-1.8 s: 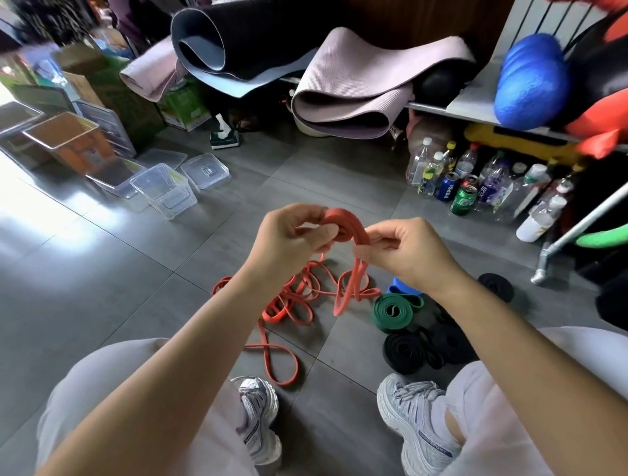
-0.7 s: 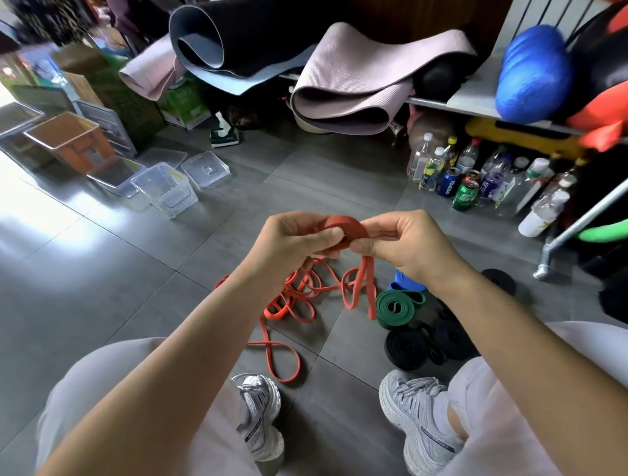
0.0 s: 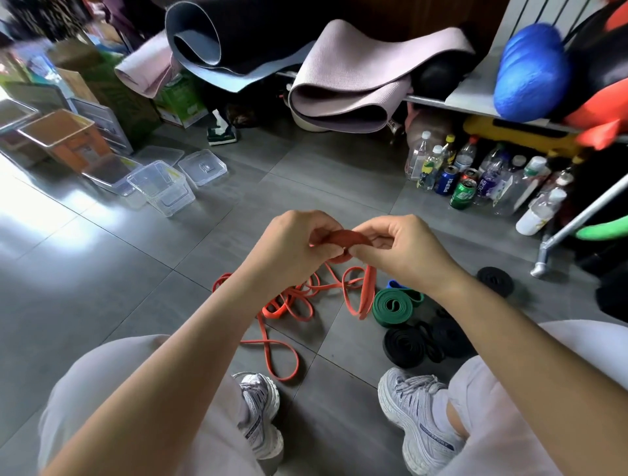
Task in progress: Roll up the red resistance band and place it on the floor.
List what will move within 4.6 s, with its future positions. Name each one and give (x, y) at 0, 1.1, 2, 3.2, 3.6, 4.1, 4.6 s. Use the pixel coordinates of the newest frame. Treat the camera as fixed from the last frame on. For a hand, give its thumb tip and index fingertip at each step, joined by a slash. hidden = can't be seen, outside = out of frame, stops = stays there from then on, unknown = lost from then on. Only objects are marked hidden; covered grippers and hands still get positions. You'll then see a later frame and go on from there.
red resistance band: (345, 241) (345, 212) (349, 202) (347, 230) (343, 198) (348, 225) (348, 203)
left hand: (335, 249)/(343, 236) (334, 214)/(338, 201) (345, 205)/(353, 198) (342, 232)/(347, 216) (332, 197)/(343, 192) (336, 227)/(346, 203) (338, 208)/(334, 191)
right hand: (348, 250)/(342, 238) (347, 235)/(351, 218) (350, 220)/(349, 204) (353, 240)/(348, 221) (353, 223)/(352, 202) (352, 236)/(350, 215) (357, 218)/(357, 200)

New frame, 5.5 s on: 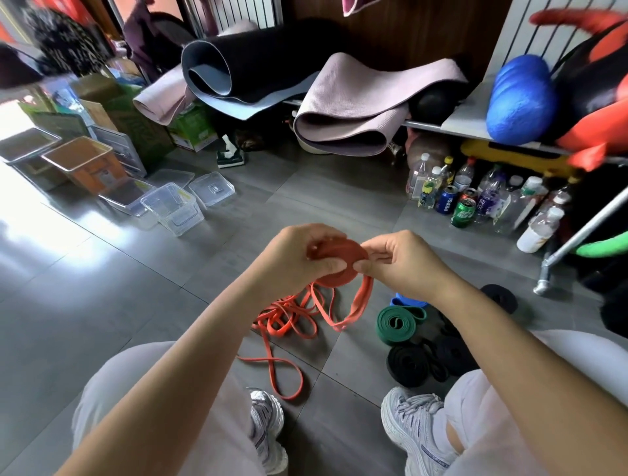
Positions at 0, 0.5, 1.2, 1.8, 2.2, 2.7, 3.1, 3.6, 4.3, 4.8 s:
red resistance band: (341, 261) (350, 182) (327, 168) (337, 268) (351, 299) (349, 357) (347, 336) (353, 345) stops
left hand: (339, 263)/(344, 243) (341, 182)/(349, 167) (333, 132)/(337, 132) (328, 263)/(333, 247) (337, 296)/(342, 288) (350, 343)/(357, 331) (344, 326)/(357, 316) (346, 340)/(347, 326) (346, 329)/(363, 326) (359, 337)/(365, 320)
right hand: (352, 266)/(344, 256) (376, 193)/(370, 168) (355, 174)/(350, 155) (359, 286)/(359, 266) (373, 311)/(371, 294) (363, 362)/(358, 343) (369, 354)/(368, 340) (373, 350)/(377, 337) (374, 354)/(374, 340) (372, 352)/(365, 332)

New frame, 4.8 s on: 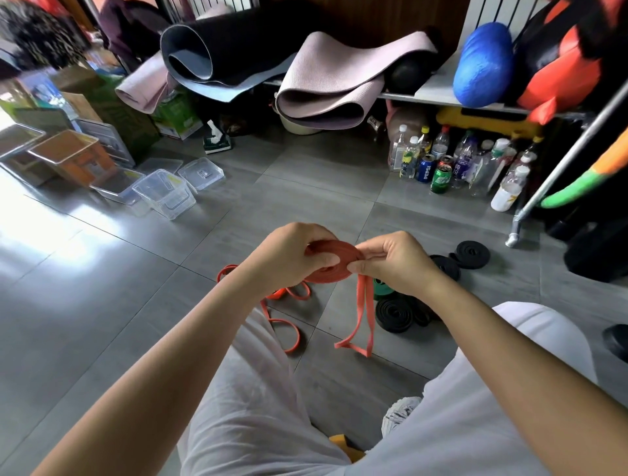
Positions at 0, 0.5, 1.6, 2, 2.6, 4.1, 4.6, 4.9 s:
red resistance band: (334, 261) (334, 227) (342, 241) (337, 235) (340, 237) (336, 252) (294, 214) (239, 204)
left hand: (334, 253)/(340, 241) (314, 218)/(322, 212) (325, 232)/(328, 225) (322, 227)/(324, 217) (319, 231)/(327, 224) (333, 241)/(337, 217) (289, 195)/(291, 188) (229, 182)/(230, 179)
right hand: (348, 269)/(340, 253) (355, 246)/(354, 230) (370, 234)/(364, 217) (364, 242)/(356, 224) (360, 239)/(358, 223) (355, 255)/(349, 234) (371, 325)/(370, 316) (394, 290)/(395, 291)

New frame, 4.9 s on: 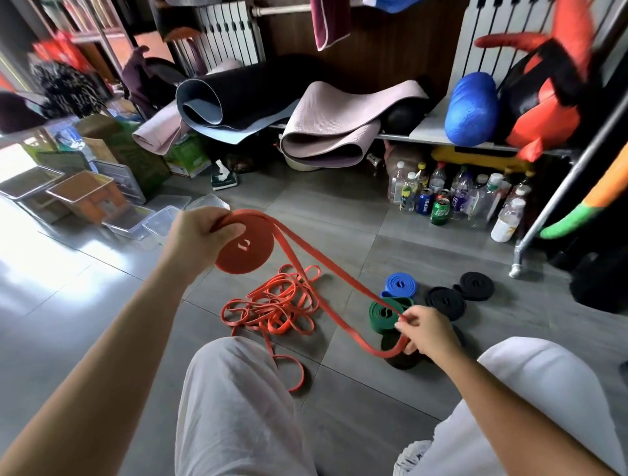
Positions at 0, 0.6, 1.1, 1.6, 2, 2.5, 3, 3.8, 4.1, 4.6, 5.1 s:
red resistance band: (246, 243) (240, 255) (284, 274) (327, 299) (324, 294) (331, 296) (337, 300) (343, 271) (344, 275) (342, 280) (336, 265)
left hand: (238, 225)/(239, 221) (234, 238)/(234, 232) (282, 260)/(284, 251) (322, 291)/(325, 284) (322, 283)/(327, 271) (323, 275)/(329, 267) (330, 284)/(337, 275) (329, 283)/(330, 274) (331, 280)/(331, 273) (322, 269)/(326, 255) (314, 265)/(314, 250)
right hand: (398, 325)/(400, 326) (415, 320)/(423, 323) (391, 331)/(406, 328) (338, 306)/(331, 295) (341, 303)/(335, 291) (348, 296)/(344, 281) (346, 298)/(346, 282) (367, 280)/(363, 258) (368, 284)/(364, 261) (361, 286)/(360, 271) (359, 288)/(359, 271)

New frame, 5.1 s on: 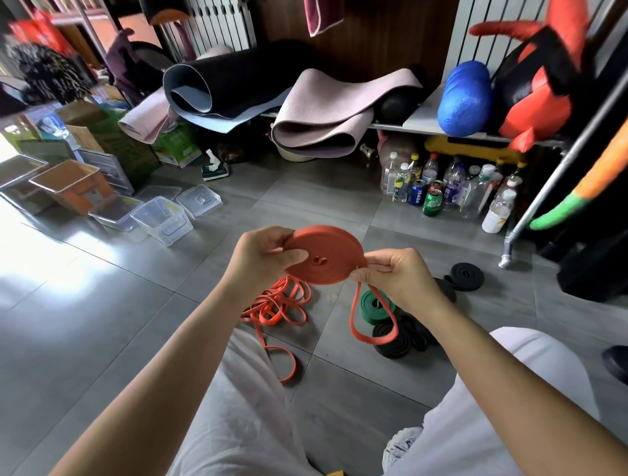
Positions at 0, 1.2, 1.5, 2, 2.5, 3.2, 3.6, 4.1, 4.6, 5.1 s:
red resistance band: (325, 255) (327, 262) (328, 249) (332, 280) (325, 267) (322, 251) (322, 230) (324, 199) (339, 247) (342, 277)
left hand: (302, 255)/(303, 239) (312, 254)/(317, 242) (308, 247)/(310, 230) (334, 261)/(339, 249) (316, 254)/(318, 239) (305, 237)/(306, 230) (304, 216)/(305, 208) (314, 199)/(315, 193) (332, 250)/(329, 249) (332, 283)/(337, 279)
right hand: (348, 278)/(348, 261) (346, 270)/(342, 250) (351, 262)/(349, 244) (340, 271)/(335, 262) (358, 278)/(354, 261) (362, 246)/(354, 229) (363, 231)/(363, 216) (349, 209)/(349, 206) (354, 259)/(355, 262) (354, 290)/(359, 291)

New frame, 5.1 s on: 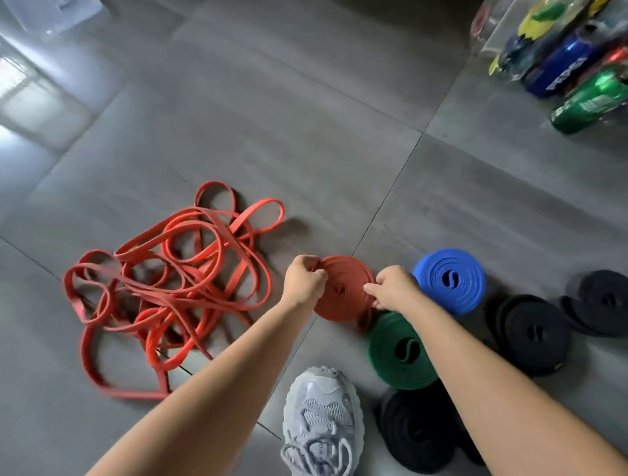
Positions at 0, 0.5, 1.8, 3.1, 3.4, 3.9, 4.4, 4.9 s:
red resistance band: (342, 289) (351, 294) (344, 337) stops
orange-red resistance band: (201, 275) (201, 275) (11, 196) hidden hidden hidden hidden hidden
left hand: (319, 276)/(331, 267) (337, 316)/(327, 263) unknown
right hand: (362, 286)/(373, 298) (385, 284)/(384, 281) unknown

